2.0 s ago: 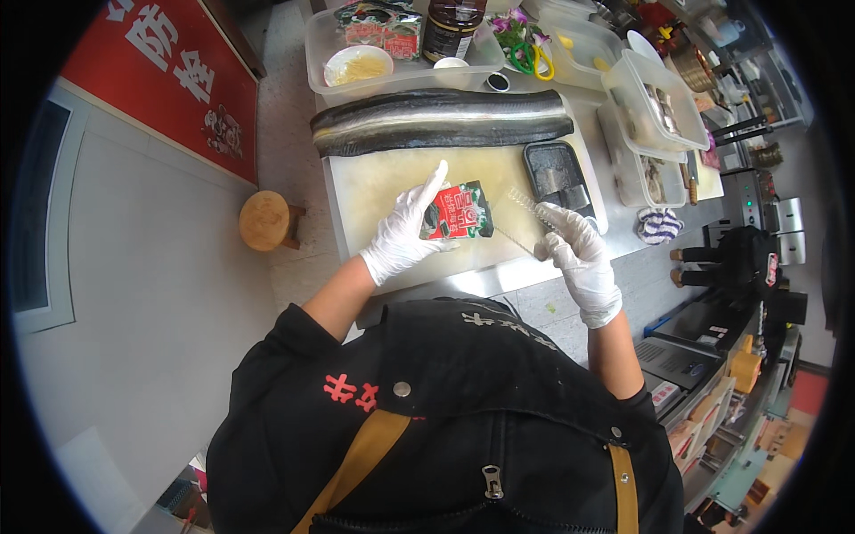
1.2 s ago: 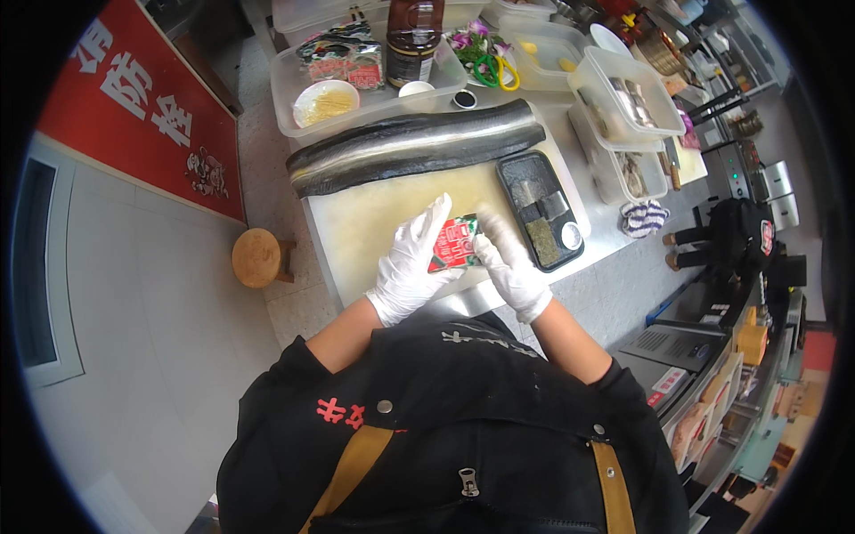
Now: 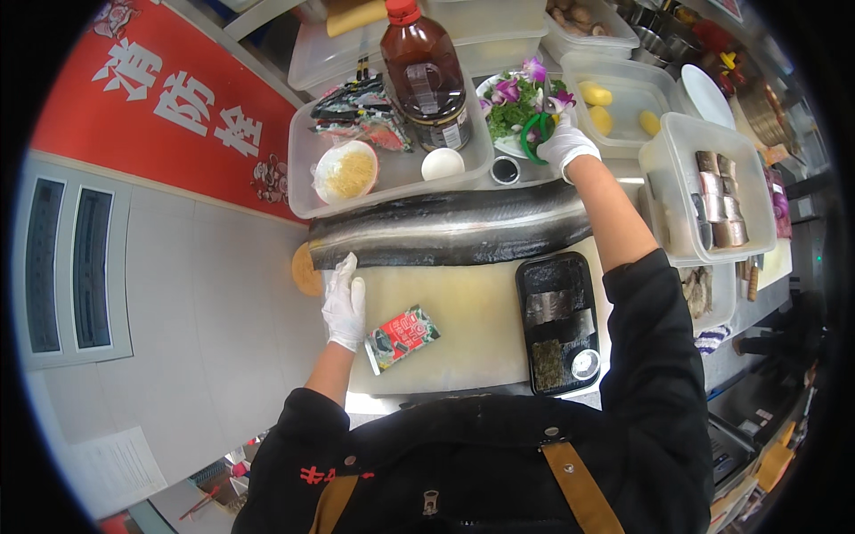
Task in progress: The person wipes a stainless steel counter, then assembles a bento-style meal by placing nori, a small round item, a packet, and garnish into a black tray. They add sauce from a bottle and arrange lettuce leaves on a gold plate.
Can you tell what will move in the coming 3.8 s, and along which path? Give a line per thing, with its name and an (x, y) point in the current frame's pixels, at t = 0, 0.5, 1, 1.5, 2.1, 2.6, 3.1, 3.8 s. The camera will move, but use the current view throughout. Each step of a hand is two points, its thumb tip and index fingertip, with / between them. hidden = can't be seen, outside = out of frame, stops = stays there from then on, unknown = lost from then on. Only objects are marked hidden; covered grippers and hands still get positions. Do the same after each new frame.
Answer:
green and yellow scissors: (540, 128) (594, 104) (601, 18) (580, 24) (580, 24) (580, 24) hidden hidden
purple orchid flower: hidden hidden hidden hidden (554, 52) (492, 284) (508, 314) (519, 254)
green parsley sprig: hidden hidden hidden hidden (575, 68) (505, 311) (567, 368) (607, 305)
left hand: (359, 281)/(352, 258) (360, 281)/(358, 260) (360, 283)/(356, 264) (361, 283)/(357, 264) (362, 279)/(359, 257) (382, 306)/(364, 267) (507, 319)/(516, 316) (523, 264)/(507, 268)
right hand: (542, 147)/(566, 110) (587, 112)/(582, 102) (601, 15)/(614, 16) (512, 113)/(511, 104) (574, 70)/(567, 70) (511, 302)/(504, 291) (571, 371)/(559, 357) (608, 312)/(604, 297)

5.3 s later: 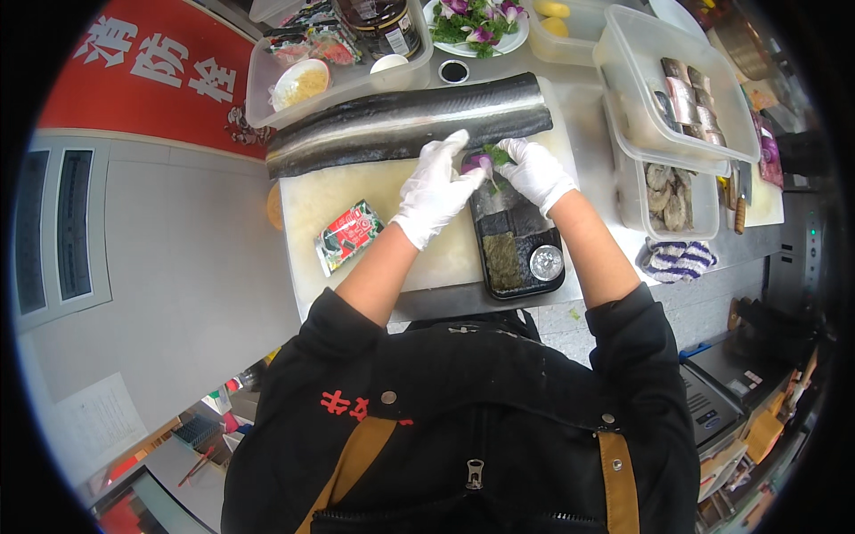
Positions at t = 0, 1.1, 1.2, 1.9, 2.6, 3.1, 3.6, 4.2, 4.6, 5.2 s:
purple orchid flower: (477, 166) (487, 182) (487, 182) (475, 165) (472, 160) (468, 164) (467, 173) (469, 179) (471, 178) (472, 167)
left hand: (478, 176)/(465, 143) (478, 182)/(487, 174) (476, 180)/(484, 170) (469, 178)/(475, 171) (470, 169)/(468, 167) (467, 175)/(466, 164) (463, 173)/(477, 157) (470, 183)/(484, 166) (476, 184)/(479, 166) (472, 193)/(466, 152)
right hand: (498, 165)/(494, 149) (514, 164)/(498, 152) (514, 163)/(499, 151) (513, 166)/(502, 148) (515, 152)/(504, 140) (505, 165)/(498, 152) (502, 161)/(497, 152) (505, 166)/(496, 155) (493, 172)/(484, 158) (511, 172)/(497, 144)

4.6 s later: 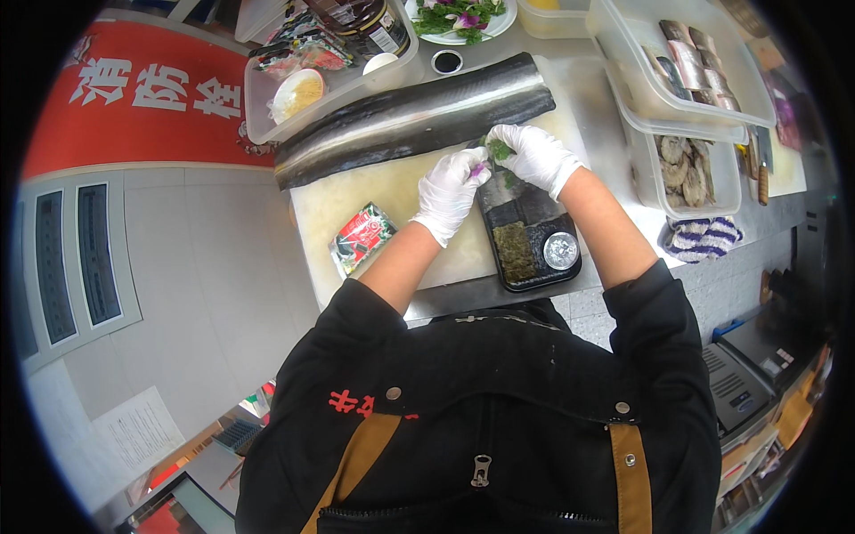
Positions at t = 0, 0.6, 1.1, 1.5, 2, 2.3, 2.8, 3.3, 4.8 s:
left hand: (484, 174)/(484, 156) (479, 184)/(469, 142) (480, 168)/(475, 141) (499, 173)/(484, 136) (496, 170)/(485, 136) (482, 181)/(450, 125) (480, 173)/(480, 158) (463, 174)/(448, 143) (474, 181)/(458, 138)
right hand: (500, 160)/(489, 147) (517, 158)/(499, 131) (512, 163)/(488, 136) (502, 162)/(489, 152) (514, 164)/(503, 144) (520, 165)/(508, 143) (500, 159)/(496, 150) (526, 139)/(523, 124) (493, 166)/(481, 144)

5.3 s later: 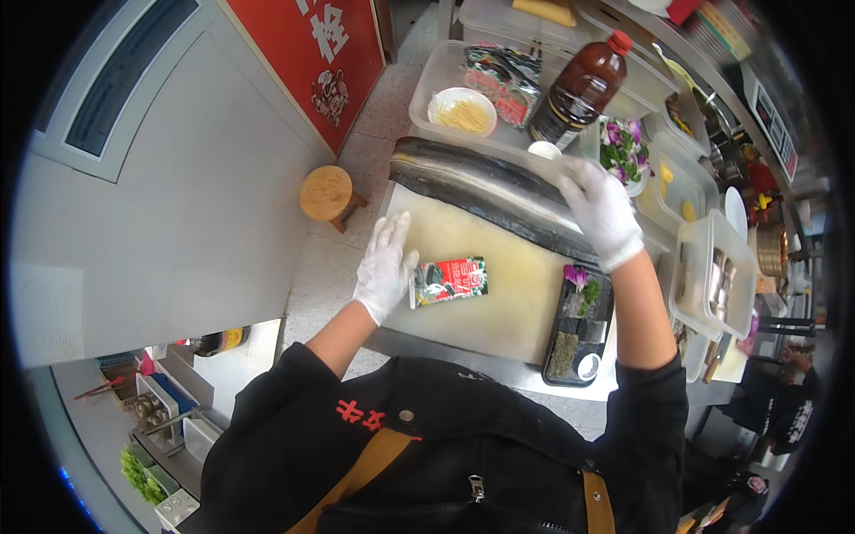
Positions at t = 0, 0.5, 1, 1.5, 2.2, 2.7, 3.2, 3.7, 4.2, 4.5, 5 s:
bunch of shredded ginger: hidden hidden hidden hidden (463, 120) (581, 149) (605, 282) (599, 284) (603, 288) stops
left hand: (412, 253)/(406, 214) (424, 274)/(416, 233) (430, 277)/(421, 240) (428, 276)/(420, 239) (430, 272)/(419, 234) (412, 263)/(406, 226) (378, 259)/(370, 225) (378, 295)/(361, 260) (401, 282)/(392, 243) (417, 271)/(411, 231) (397, 246)/(393, 211)
right hand: (562, 184)/(560, 168) (447, 125)/(450, 122) (482, 116)/(482, 112) (461, 124)/(465, 118) (468, 124)/(473, 121) (591, 149)/(588, 159) (595, 287)/(597, 286) (603, 278)/(603, 279) (626, 351)/(620, 327) (490, 426)/(486, 399) (640, 361)/(646, 344)

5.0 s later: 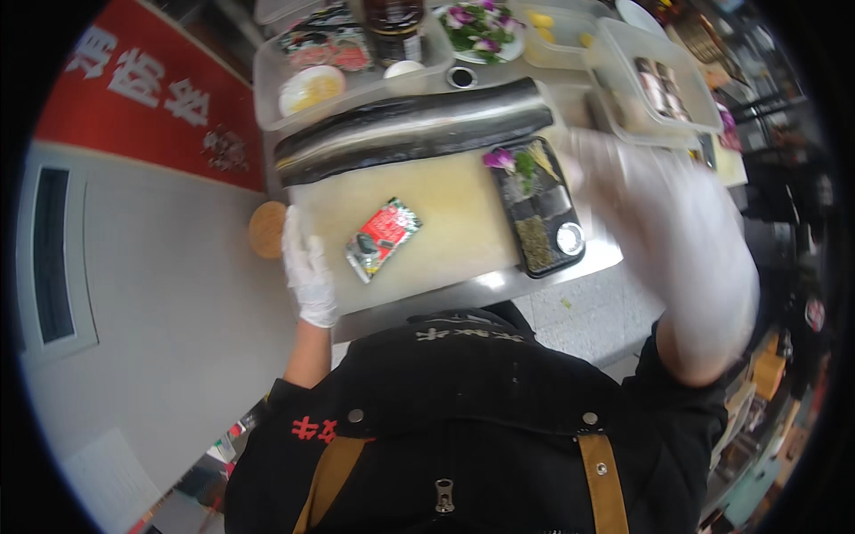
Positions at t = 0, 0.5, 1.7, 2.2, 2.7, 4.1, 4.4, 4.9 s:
large dark sauce bottle: (394, 27) (394, 27) (408, 0) (571, 11) (627, 305) (656, 308) (675, 289) (683, 280)
red bottle cap: hidden hidden outside (542, 37) (654, 282) (491, 252) stops
left hand: (316, 238)/(297, 212) (319, 252)/(297, 225) (290, 278)/(309, 279) (312, 241)/(297, 214) (610, 310)/(616, 235) (502, 258)/(494, 236) (507, 264)/(499, 241) (508, 268)/(503, 240)
right hand: (584, 204)/(580, 181) (547, 179)/(549, 171) outside unknown

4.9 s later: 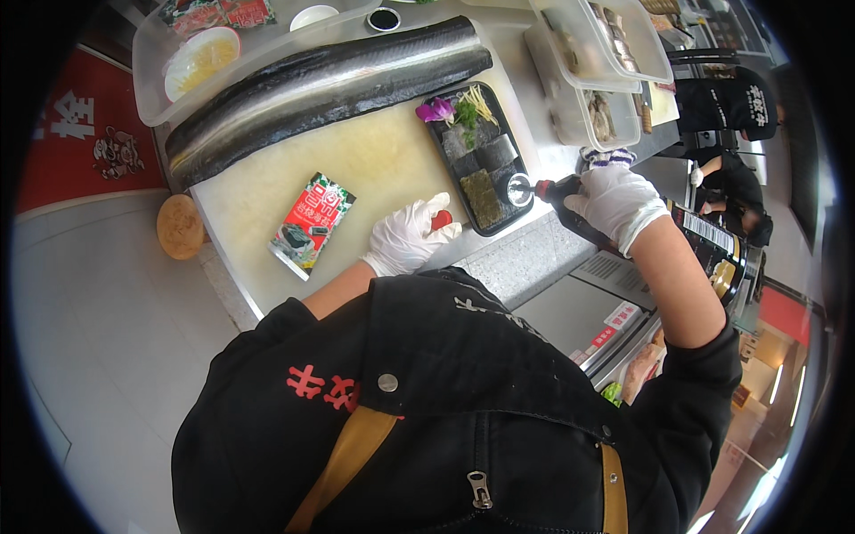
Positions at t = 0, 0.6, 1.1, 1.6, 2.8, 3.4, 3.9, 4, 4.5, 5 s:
large dark sauce bottle: (645, 232) (641, 234) (585, 244) (552, 236) (619, 256) (604, 268) (570, 280) (571, 290) (524, 321) (642, 6)
red bottle cap: (441, 220) (439, 218) (430, 209) (406, 197) (611, 232) (592, 242) (509, 245) (502, 257) (448, 321) hidden
left hand: (456, 229)/(444, 197) (454, 227)/(442, 197) (441, 219)/(433, 193) (418, 202)/(415, 175) (609, 239)/(617, 215) (589, 253)/(598, 225) (517, 250)/(511, 228) (508, 255)/(505, 246) (440, 353)/(493, 297) (226, 195)/(183, 151)
right hand: (573, 205)/(591, 199) (567, 200)/(586, 196) (562, 216)/(570, 216) (546, 225)/(549, 223) (615, 261)/(615, 255) (603, 274)/(605, 266) (538, 296)/(548, 281) (530, 306)/(550, 292) (524, 310)/(536, 303) unknown

